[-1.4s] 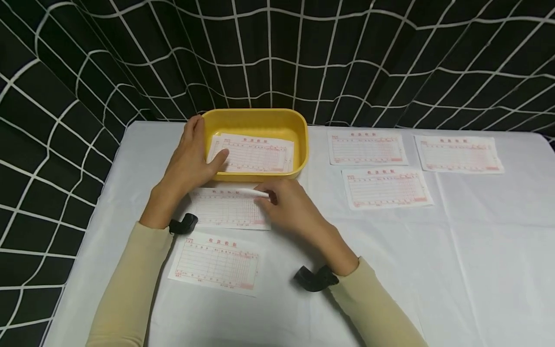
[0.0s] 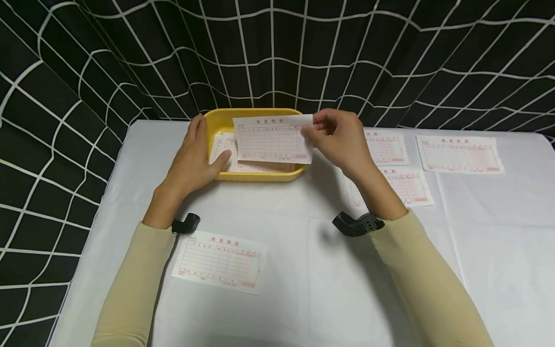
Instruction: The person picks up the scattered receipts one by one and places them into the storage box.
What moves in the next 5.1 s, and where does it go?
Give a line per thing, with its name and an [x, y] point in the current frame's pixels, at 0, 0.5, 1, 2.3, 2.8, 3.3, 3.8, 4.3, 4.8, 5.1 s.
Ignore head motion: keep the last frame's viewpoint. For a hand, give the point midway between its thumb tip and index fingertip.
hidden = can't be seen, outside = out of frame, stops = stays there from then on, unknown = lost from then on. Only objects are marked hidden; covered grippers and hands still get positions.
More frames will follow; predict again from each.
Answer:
white receipt with red print: [273, 139] [263, 146] [249, 149] stops
right hand: [316, 134] [299, 129] [305, 117] [291, 193] [271, 229] [264, 248] [263, 251] [264, 250] [264, 249] [271, 243]

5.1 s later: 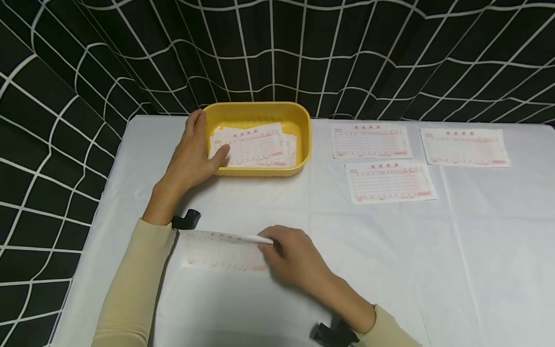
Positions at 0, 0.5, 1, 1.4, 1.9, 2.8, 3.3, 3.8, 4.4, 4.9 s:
white receipt with red print: [227, 250] [240, 233] [265, 180] [273, 141] [268, 136] [258, 152] stops
right hand: [272, 239] [288, 221] [313, 174] [319, 138] [310, 130] [324, 121] [343, 137] [363, 152] [387, 157] [401, 158]

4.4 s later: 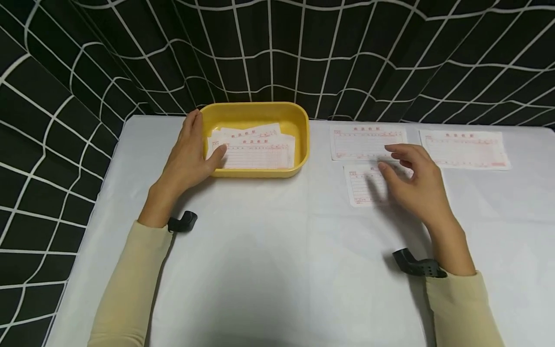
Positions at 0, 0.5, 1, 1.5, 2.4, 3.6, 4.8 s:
white receipt with red print: [371, 186] [371, 186] [371, 186] [371, 186] [392, 189] [381, 193] [309, 137]
right hand: [387, 159] [401, 160] [405, 166] [405, 172] [407, 172] [411, 177] [353, 129]

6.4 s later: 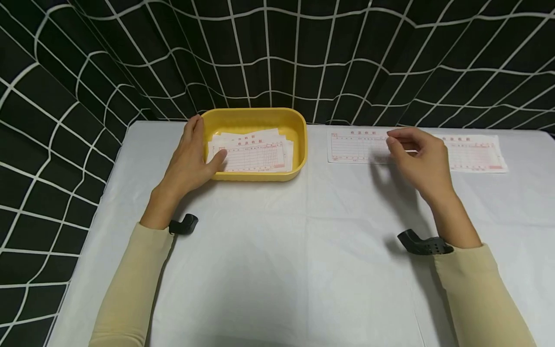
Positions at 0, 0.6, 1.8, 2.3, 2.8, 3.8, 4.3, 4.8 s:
white receipt with red print: [470, 153] [470, 153] [470, 153] [455, 150] [457, 151] [465, 157] [473, 136] [400, 135]
right hand: [391, 141] [422, 140] [470, 145] [475, 145] [477, 147] [488, 161] [500, 144] [434, 142]

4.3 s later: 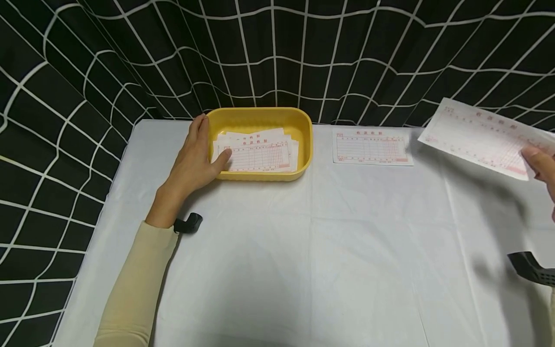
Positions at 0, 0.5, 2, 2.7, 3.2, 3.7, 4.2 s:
white receipt with red print: [484, 138] [409, 137] [267, 140] [256, 157] stops
right hand: [509, 146] [442, 143] [308, 124] [361, 114] [382, 134] [385, 142] [389, 141]

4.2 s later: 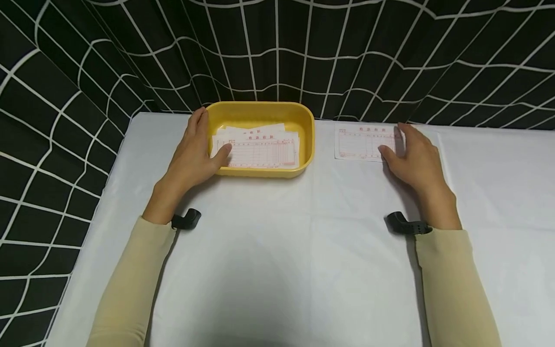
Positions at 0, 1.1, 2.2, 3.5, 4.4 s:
white receipt with red print: [369, 143] [372, 144] [370, 148] [290, 133] [258, 144]
right hand: [392, 138] [402, 140] [407, 143] [333, 130] [298, 103]

